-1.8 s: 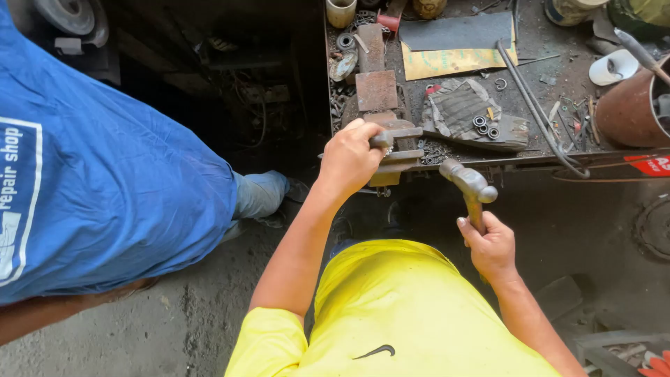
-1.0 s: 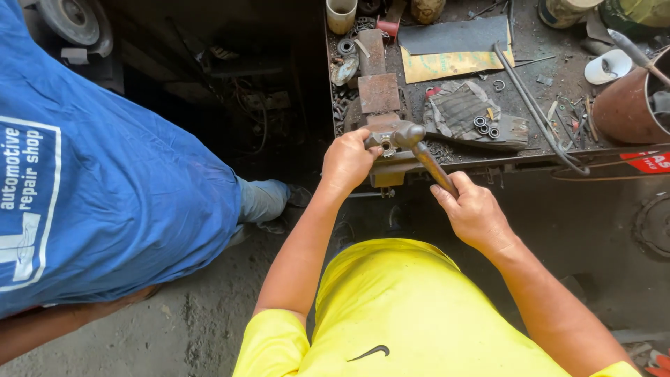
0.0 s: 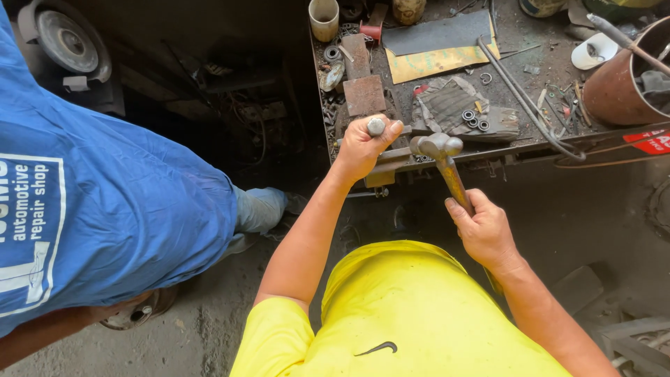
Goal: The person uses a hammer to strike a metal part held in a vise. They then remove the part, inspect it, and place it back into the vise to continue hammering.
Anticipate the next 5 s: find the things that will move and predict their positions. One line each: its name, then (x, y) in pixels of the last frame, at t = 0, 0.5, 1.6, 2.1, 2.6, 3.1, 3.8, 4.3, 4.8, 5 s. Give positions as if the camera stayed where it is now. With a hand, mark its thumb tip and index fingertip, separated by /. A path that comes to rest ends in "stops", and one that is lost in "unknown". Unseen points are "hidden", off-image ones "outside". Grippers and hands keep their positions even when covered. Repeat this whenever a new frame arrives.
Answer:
ball-peen hammer with wooden handle: (454, 183) (503, 135) (478, 189) (504, 141) (484, 137) (470, 203) (464, 204) (464, 164) (453, 129) (479, 166)
steel punch: (375, 128) (381, 129) (362, 127) (375, 128) (369, 126) (318, 135) (350, 125) (359, 130) (348, 132) (318, 132)
left hand: (401, 125)/(384, 148) (402, 123)/(377, 142) (388, 121)/(373, 142) (396, 122)/(372, 142) (390, 119)/(371, 141) (340, 119)/(332, 147) (372, 107)/(368, 140) (381, 119)/(368, 143) (369, 119)/(355, 144) (339, 117)/(334, 144)
right hand: (451, 202)/(455, 212) (504, 168)/(511, 154) (478, 212)/(482, 215) (508, 176)/(513, 165) (481, 167)/(491, 160) (468, 220)/(476, 228) (465, 221)/(468, 216) (469, 189)/(470, 170) (457, 160)/(467, 144) (472, 182)/(478, 189)

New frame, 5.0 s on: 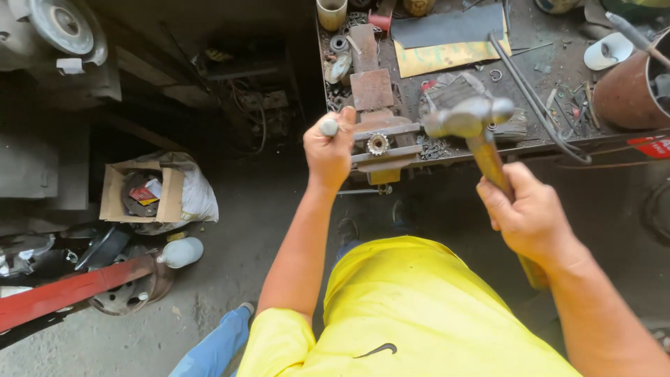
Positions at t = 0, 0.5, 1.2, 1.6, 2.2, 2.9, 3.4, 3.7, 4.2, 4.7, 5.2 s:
ball-peen hammer with wooden handle: (492, 170) (486, 197) (489, 171) (483, 172) (451, 171) (451, 178) (459, 188) (465, 191) (486, 162) (514, 139) (508, 171)
steel punch: (329, 129) (359, 148) (373, 141) (365, 143) (367, 138) (369, 142) (356, 123) (388, 120) (388, 122) (415, 111) (403, 115)
left hand: (351, 114)/(344, 142) (384, 158)/(368, 141) (398, 143)/(376, 150) (380, 145)/(377, 141) (374, 146)/(376, 145) (375, 154)/(372, 138) (382, 109)/(379, 143) (415, 106)/(399, 139) (413, 112)/(389, 135) (443, 111)/(416, 130) (432, 111)/(400, 130)
right hand: (484, 186)/(490, 193) (486, 211)/(489, 210) (494, 186)/(493, 187) (486, 188)/(487, 189) (447, 184)/(452, 184) (447, 194)/(454, 193) (458, 204)/(461, 200) (464, 206)/(467, 200) (488, 184)/(492, 170) (512, 163)/(518, 140) (505, 193)/(506, 178)

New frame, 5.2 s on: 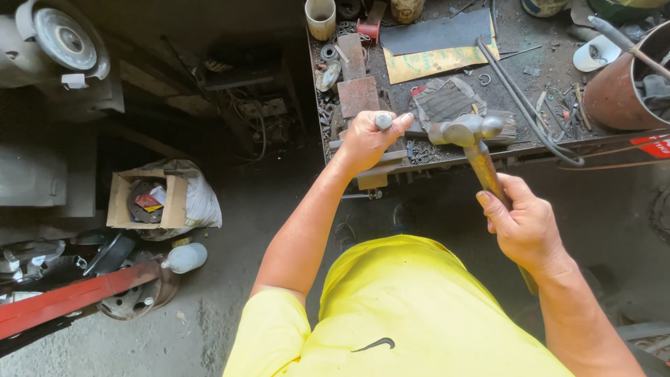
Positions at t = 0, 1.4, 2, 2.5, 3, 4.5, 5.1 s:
ball-peen hammer with wooden handle: (488, 176) (394, 167) (394, 168) (395, 166) (396, 170) (466, 188) (440, 158)
steel punch: (382, 123) (340, 149) (340, 150) (340, 150) (342, 149) (376, 134) (366, 132)
left hand: (409, 119)/(379, 137) (352, 156)/(357, 150) (354, 157)/(358, 146) (356, 158)/(361, 145) (357, 158)/(362, 145) (403, 124)/(393, 152) (402, 139)/(395, 153)
right hand: (485, 197)/(487, 183) (404, 190)/(404, 160) (404, 193)/(404, 159) (405, 189)/(405, 154) (404, 193)/(405, 159) (462, 206)/(471, 177) (456, 197)/(449, 137)

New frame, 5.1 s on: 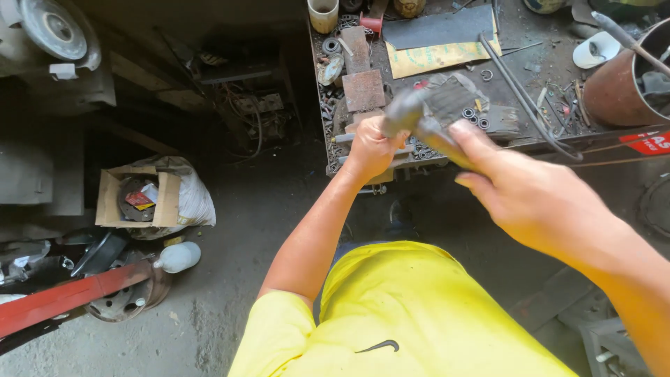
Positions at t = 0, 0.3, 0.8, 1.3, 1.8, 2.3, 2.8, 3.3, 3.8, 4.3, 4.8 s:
ball-peen hammer with wooden handle: (450, 147) (495, 138) (462, 179) (462, 177) (458, 132) (485, 117) (471, 144) (413, 155) (410, 151) (415, 152) (460, 179)
steel punch: (373, 122) (369, 121) (346, 117) (358, 119) (365, 127) (365, 127) (342, 122) (349, 134) (347, 134) (351, 135) (366, 114)
left hand: (407, 130)/(400, 144) (393, 109)/(383, 138) (373, 101)/(368, 133) (385, 105)/(378, 136) (390, 116)/(375, 142) (389, 116)/(376, 144) (367, 105)/(365, 137) (361, 145)/(358, 148) (359, 146)/(357, 142) (366, 148)/(364, 142) (392, 106)/(391, 127)
right hand: (468, 185)/(459, 125) (493, 170)/(505, 112) (465, 202)/(469, 164) (466, 201)/(469, 162) (470, 166)/(468, 109) (482, 152)/(505, 82) (478, 175)/(483, 118) (422, 180)/(419, 143) (424, 176)/(417, 138) (425, 176)/(423, 142) (459, 201)/(469, 169)

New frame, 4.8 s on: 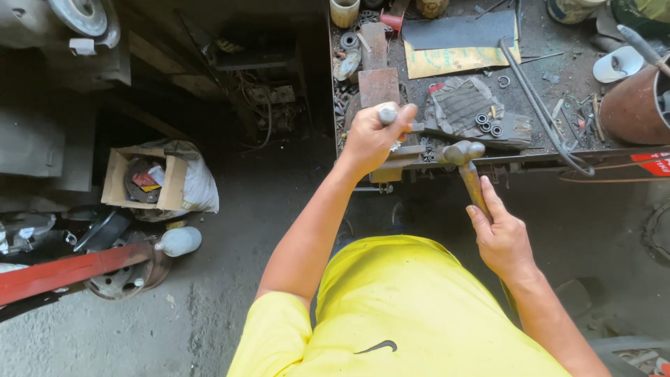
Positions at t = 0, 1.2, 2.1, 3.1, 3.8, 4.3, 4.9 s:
ball-peen hammer with wooden handle: (474, 188) (544, 156) (543, 171) stops
steel punch: (387, 115) (371, 140) (313, 164) (280, 179) (235, 162) (298, 141) (385, 148)
vise handle rod: (366, 188) (366, 188) (366, 188) (394, 184) (369, 192) (410, 185) (423, 184)
left hand: (415, 109)/(411, 130) (383, 143)/(380, 136) (324, 153)/(328, 160) (287, 186)/(297, 182) (246, 167)/(257, 160) (313, 149)/(318, 137) (388, 157)/(382, 135)
right hand: (472, 211)/(484, 179) (536, 170)/(555, 161) (466, 176)/(463, 173) (461, 174)/(448, 173) (360, 200)/(355, 192) (384, 198)/(386, 186) (415, 204)/(422, 187)

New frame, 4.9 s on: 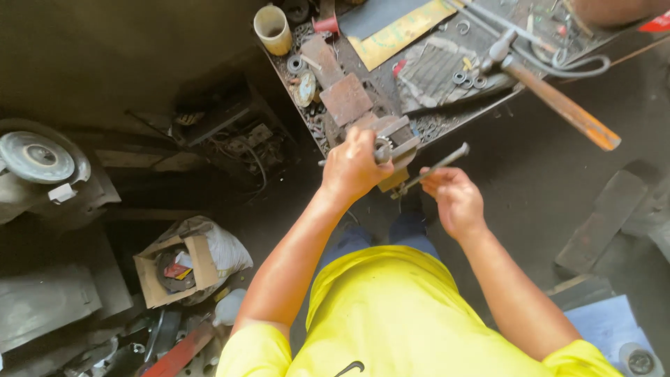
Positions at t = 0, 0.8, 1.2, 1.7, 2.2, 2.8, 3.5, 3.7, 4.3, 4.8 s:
steel punch: (382, 156) (369, 185) (359, 197) (347, 206) (345, 213) (343, 219) (339, 219) (338, 220) (342, 214) (343, 209)
small toothed metal gear part: (382, 145) (417, 194) (413, 203) (404, 206) (398, 214) (394, 219) (392, 208) (389, 207) (390, 200) (386, 194)
left hand: (389, 164)/(372, 144) (401, 188)/(414, 175) (391, 200)/(404, 184) (382, 211)/(390, 194) (378, 214)/(385, 206) (377, 218)/(382, 217) (372, 220)/(374, 201) (374, 223)/(373, 199) (379, 215)/(374, 187) (384, 211)/(371, 180)
right hand: (435, 191)/(434, 171) (418, 213)/(429, 193) (416, 220)/(426, 200) (412, 221)/(414, 204) (408, 220)/(405, 211) (408, 221)/(398, 218) (398, 225)/(395, 206) (393, 222)/(391, 201) (391, 216)/(388, 195) (392, 210)/(385, 196)

